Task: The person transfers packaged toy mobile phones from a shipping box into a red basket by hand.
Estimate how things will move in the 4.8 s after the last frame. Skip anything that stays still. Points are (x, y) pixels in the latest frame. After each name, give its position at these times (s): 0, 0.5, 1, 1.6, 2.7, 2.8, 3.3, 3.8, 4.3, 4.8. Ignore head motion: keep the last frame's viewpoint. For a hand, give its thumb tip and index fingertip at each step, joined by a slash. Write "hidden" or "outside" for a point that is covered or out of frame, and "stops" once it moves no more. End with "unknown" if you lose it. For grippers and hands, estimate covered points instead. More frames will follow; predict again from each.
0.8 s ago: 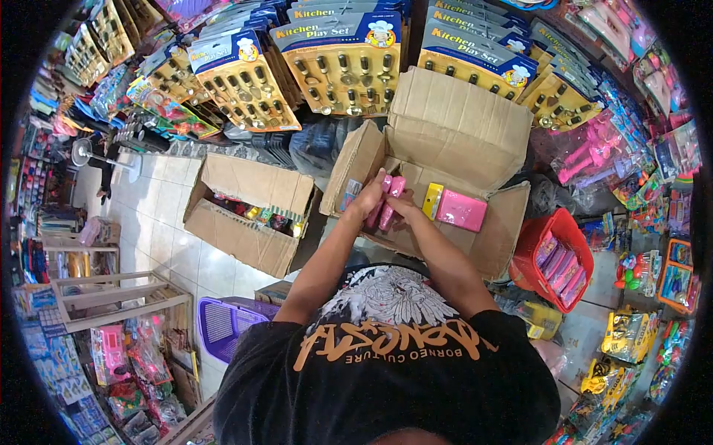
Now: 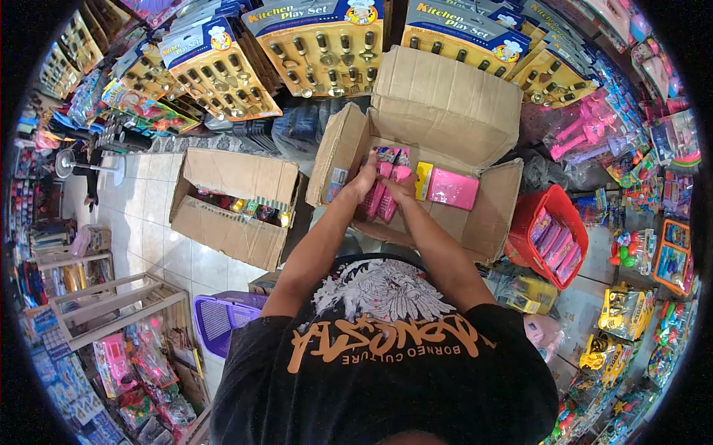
stack of pink packaged toy phones: (385, 187) (394, 182) (415, 169) (437, 179) (380, 186) (384, 191) (467, 305) (523, 319) (548, 292) (563, 236)
pink packaged toy phone: (450, 188) (450, 188) (450, 188) (450, 188) (461, 168) (477, 177) (493, 318) (529, 330) (549, 297) (564, 240)
left hand: (371, 154)/(380, 167) (375, 150)/(379, 157) (404, 142)/(416, 150) (435, 174)/(425, 155) (353, 186)/(363, 165) (356, 189)/(367, 167) (473, 307)/(470, 276) (531, 323)/(527, 295) (547, 286)/(540, 267) (564, 224)/(559, 227)
right hand: (380, 180)/(411, 173) (396, 173)/(425, 164) (434, 159)/(431, 153) (460, 168)/(460, 158) (472, 165)/(474, 155) (496, 175)/(492, 163) (520, 327)/(515, 304) (542, 341)/(544, 322) (563, 304)/(561, 294) (576, 243)/(574, 238)

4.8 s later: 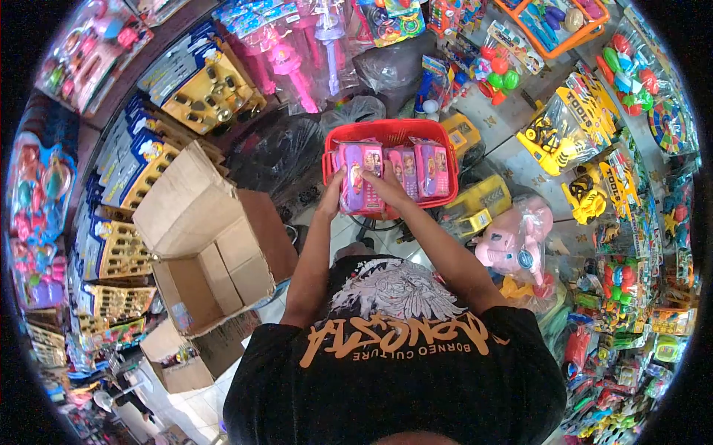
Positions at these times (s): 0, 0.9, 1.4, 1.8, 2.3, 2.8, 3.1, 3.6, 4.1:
stack of pink packaged toy phones: (349, 179) (354, 172) (359, 177) (362, 178) (361, 180) (379, 195) (423, 229) (472, 308) (499, 382)
pink packaged toy phone: (362, 177) (362, 170) (367, 176) (368, 177) (368, 178) (386, 195) (428, 234) (471, 314) (498, 385)
red plastic basket: (390, 167) (390, 167) (390, 167) (390, 168) (389, 168) (411, 194) (445, 248) (463, 323) (476, 381)
left hand: (342, 167)/(354, 168) (353, 167)/(339, 156) (361, 174)/(341, 157) (343, 171)/(327, 159) (346, 171)/(323, 163) (373, 182)/(352, 162) (422, 215)/(413, 185) (482, 297)/(491, 273) (510, 376)/(523, 355)
right hand: (362, 171)/(375, 160) (358, 189)/(372, 160) (372, 179)/(374, 163) (455, 153)/(458, 151) (440, 156)/(444, 154) (470, 198)/(472, 199) (493, 282)/(494, 283) (477, 382)/(469, 380) (469, 429)/(465, 426)

